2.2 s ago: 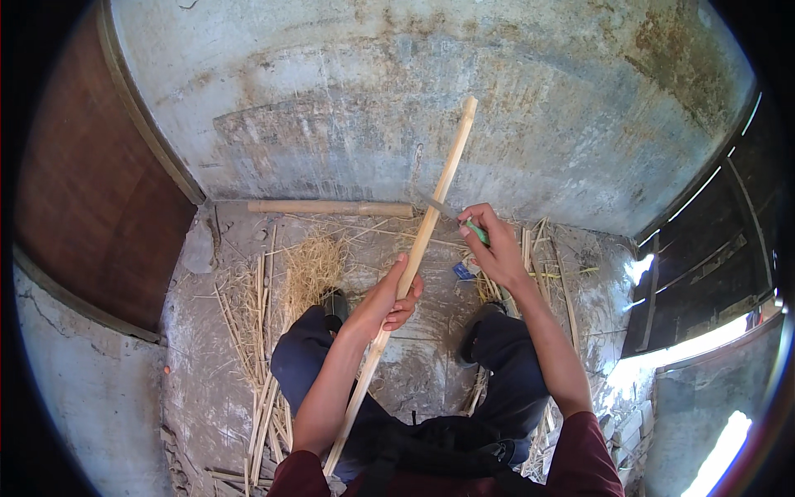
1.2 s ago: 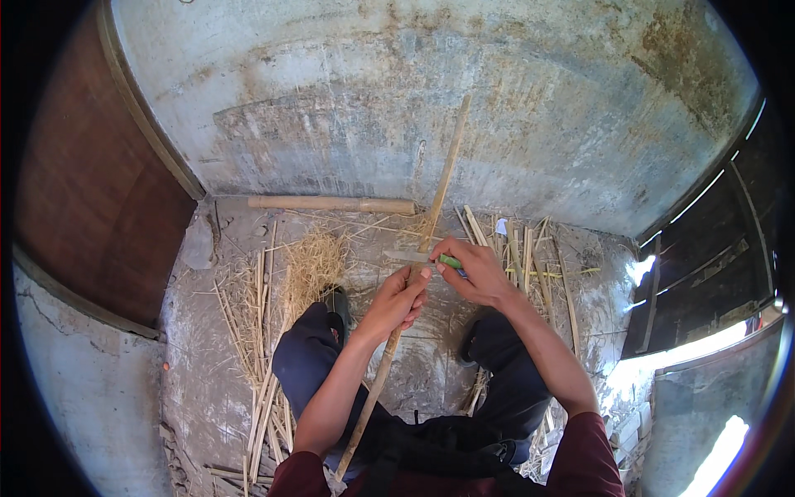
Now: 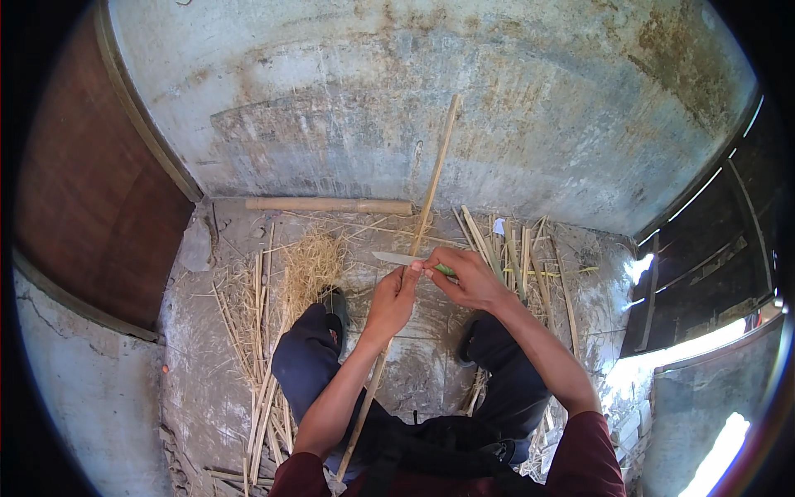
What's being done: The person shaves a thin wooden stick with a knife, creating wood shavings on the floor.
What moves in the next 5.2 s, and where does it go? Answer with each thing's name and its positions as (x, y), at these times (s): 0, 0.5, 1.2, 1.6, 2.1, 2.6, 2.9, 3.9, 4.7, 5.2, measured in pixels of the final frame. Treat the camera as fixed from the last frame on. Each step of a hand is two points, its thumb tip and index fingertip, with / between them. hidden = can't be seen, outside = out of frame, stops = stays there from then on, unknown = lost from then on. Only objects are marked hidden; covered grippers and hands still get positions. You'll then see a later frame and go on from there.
long thin bamboo stick: (410, 270) (409, 270) (411, 269) (410, 270) (411, 270) (410, 270) (410, 269) (416, 275) (417, 281) (419, 292)
green-handled knife: (421, 262) (421, 262) (422, 259) (420, 259) (422, 259) (421, 259) (422, 257) (441, 230) (452, 217) (477, 195)
left hand: (417, 263)/(418, 284) (410, 264)/(418, 285) (413, 261)/(413, 289) (410, 263)/(414, 286) (413, 263)/(412, 291) (406, 263)/(408, 292) (406, 263)/(410, 292) (416, 266)/(412, 292) (418, 276)/(415, 297) (417, 291)/(413, 310)
right hand: (429, 273)/(433, 268) (432, 273)/(431, 265) (431, 271)/(433, 265) (431, 270)/(432, 263) (433, 269)/(432, 263) (431, 268)/(432, 263) (432, 268)/(432, 261) (447, 240)/(450, 236) (459, 225)/(460, 221) (480, 204)/(483, 201)

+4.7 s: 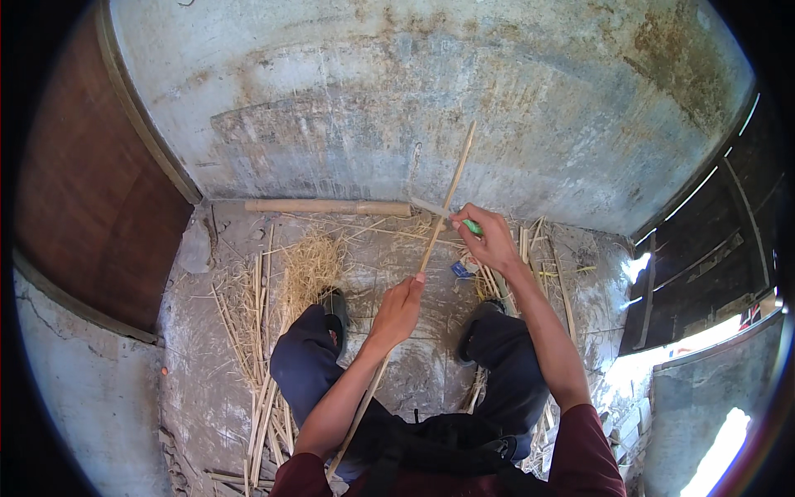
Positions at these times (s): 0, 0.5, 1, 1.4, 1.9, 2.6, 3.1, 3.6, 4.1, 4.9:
green-handled knife: (452, 216) (477, 196) (502, 189) (453, 219) (422, 256) (421, 265) (424, 255) (432, 235) (437, 237) (445, 233)
left hand: (419, 275)/(416, 295) (419, 289)/(414, 309) (415, 290)/(413, 312) (408, 271)/(411, 304) (407, 265)/(416, 287) (413, 265)/(420, 277) (414, 266)/(420, 279) (412, 271)/(409, 289) stops
right hand: (460, 225)/(460, 220) (480, 204)/(483, 201) (507, 191)/(506, 191) (461, 226)/(462, 215) (434, 265)/(431, 255) (429, 273)/(427, 263) (432, 265)/(430, 257) (438, 246)/(442, 243) (442, 247)/(444, 243) (452, 240)/(451, 236)

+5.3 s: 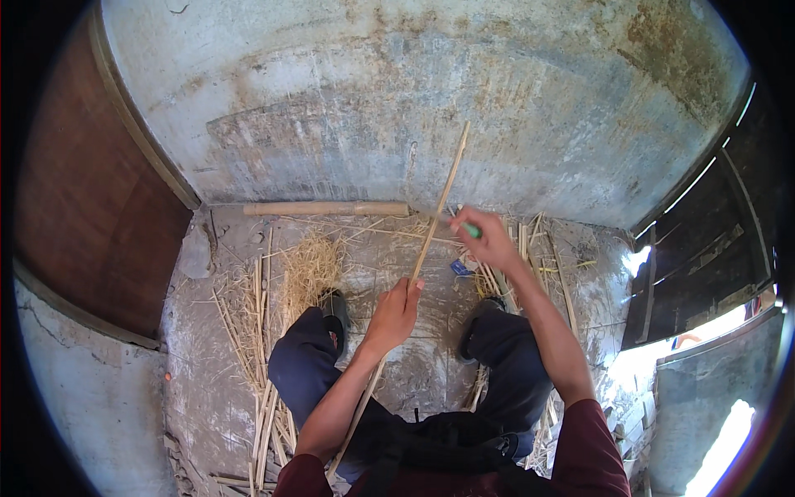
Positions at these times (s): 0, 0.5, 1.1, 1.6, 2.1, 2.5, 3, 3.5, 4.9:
long thin bamboo stick: (412, 283) (427, 291) (429, 300) (431, 299) (431, 295) (427, 296) (438, 301) (429, 295) (402, 271)
green-handled knife: (451, 221) (487, 190) (496, 192) (499, 185) (509, 183) (541, 196) (511, 181) (536, 184) (415, 266)
left hand: (419, 282)/(414, 291) (432, 290)/(421, 304) (436, 302)/(425, 314) (439, 302)/(428, 312) (438, 299)/(427, 310) (434, 298)/(423, 309) (442, 305)/(430, 313) (438, 298)/(427, 307) (400, 260)/(411, 284)
right hand: (455, 227)/(457, 226) (485, 204)/(487, 202) (500, 197)/(503, 196) (504, 189)/(506, 190) (507, 181)/(510, 178) (532, 193)/(531, 193) (512, 186)/(514, 185) (540, 190)/(542, 188) (427, 275)/(425, 267)

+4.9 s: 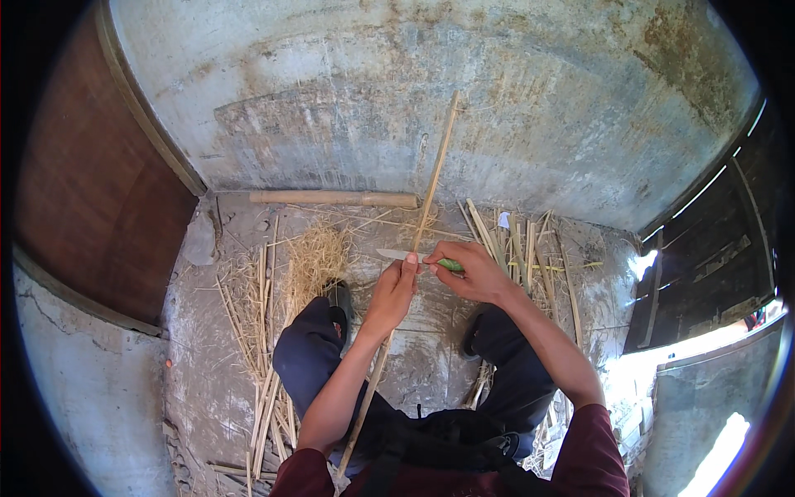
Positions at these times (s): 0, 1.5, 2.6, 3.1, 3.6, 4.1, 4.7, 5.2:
long thin bamboo stick: (410, 265) (411, 267) (414, 275) (417, 279) (427, 287) (424, 294) (419, 289) (413, 290)
green-handled knife: (424, 260) (427, 252) (442, 228) (450, 225) (494, 181) (510, 176) (513, 189) (482, 218)
left hand: (408, 254)/(418, 279) (416, 257)/(417, 280) (437, 271)/(420, 281) (440, 280)/(421, 290) (441, 301)/(421, 308) (425, 329)/(405, 333) (405, 330)/(396, 340) (408, 308)/(398, 320)
right hand: (436, 270)/(434, 262) (438, 263)/(437, 256) (447, 243)/(447, 239) (458, 231)/(456, 228) (497, 190)/(498, 188) (508, 187)/(508, 183) (518, 192)/(520, 190) (477, 217)/(468, 199)

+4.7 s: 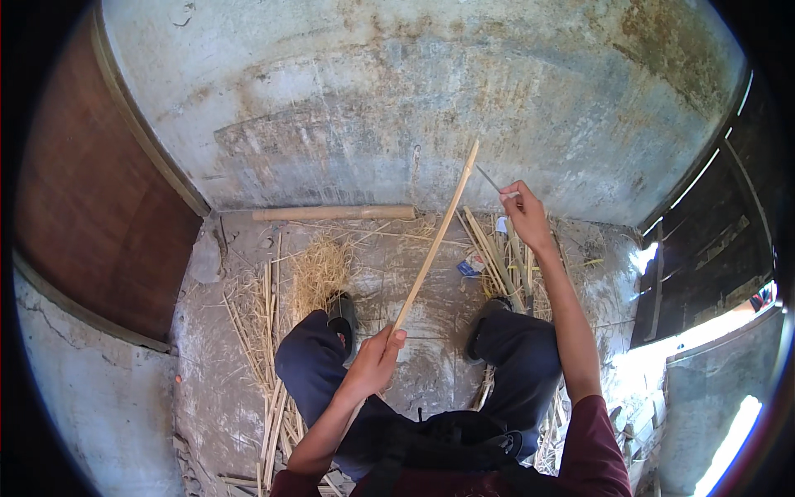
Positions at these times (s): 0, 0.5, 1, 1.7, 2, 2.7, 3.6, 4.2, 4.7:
long thin bamboo stick: (414, 292) (407, 293) (307, 225) (455, 143) (414, 138) (465, 121) (473, 130) stops
green-handled knife: (499, 191) (466, 220) (451, 226) (464, 233) (452, 238) (486, 219) (430, 243) stops
left hand: (401, 332)/(394, 342) (402, 310)/(395, 323) (387, 244)/(374, 213) (439, 248)/(415, 211) (444, 226)/(421, 206) (411, 248)/(405, 242) (425, 249)/(412, 252) (422, 250)/(414, 257) (424, 249)/(418, 261)
right hand: (504, 194)/(507, 192) (461, 219)/(452, 203) (434, 236)/(436, 253) (449, 221)/(418, 231) (439, 228)/(415, 231) (472, 219)/(476, 219) (446, 255)/(447, 235) (441, 259)/(437, 253) (444, 262)/(439, 253)

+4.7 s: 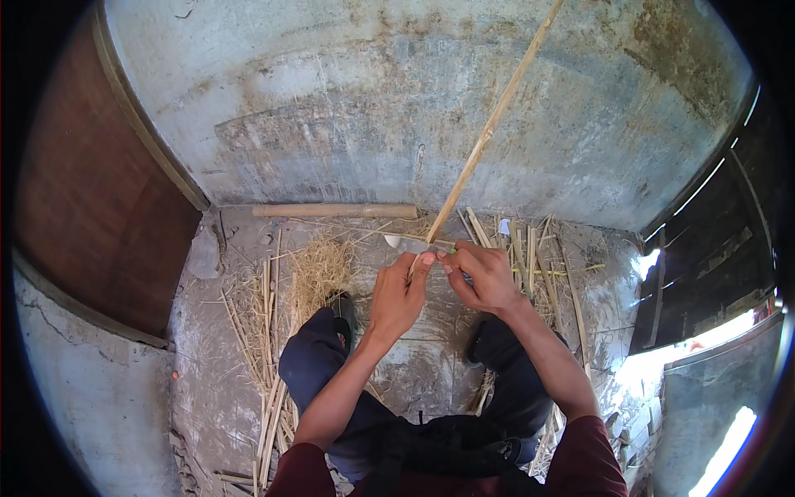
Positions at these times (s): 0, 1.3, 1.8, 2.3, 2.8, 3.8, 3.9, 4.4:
long thin bamboo stick: (486, 134) (484, 136) (480, 134) (492, 145) (492, 130) (499, 131) (499, 130) (389, 114)
green-handled knife: (435, 248) (438, 243) (453, 223) (497, 184) (503, 156) (502, 156) (505, 154) (584, 173)
left hand: (430, 255)/(423, 266) (425, 249)/(425, 257) (430, 252)/(418, 261) (439, 261)/(422, 271) (432, 249)/(424, 260) (433, 254)/(426, 266) (434, 254)/(426, 266) (377, 223)/(396, 244)
right hand: (450, 269)/(445, 259) (453, 260)/(448, 253) (466, 244)/(460, 234) (510, 195)/(508, 191) (512, 172)/(511, 169) (515, 172)/(513, 167) (518, 171)/(515, 166) (586, 160)/(590, 151)

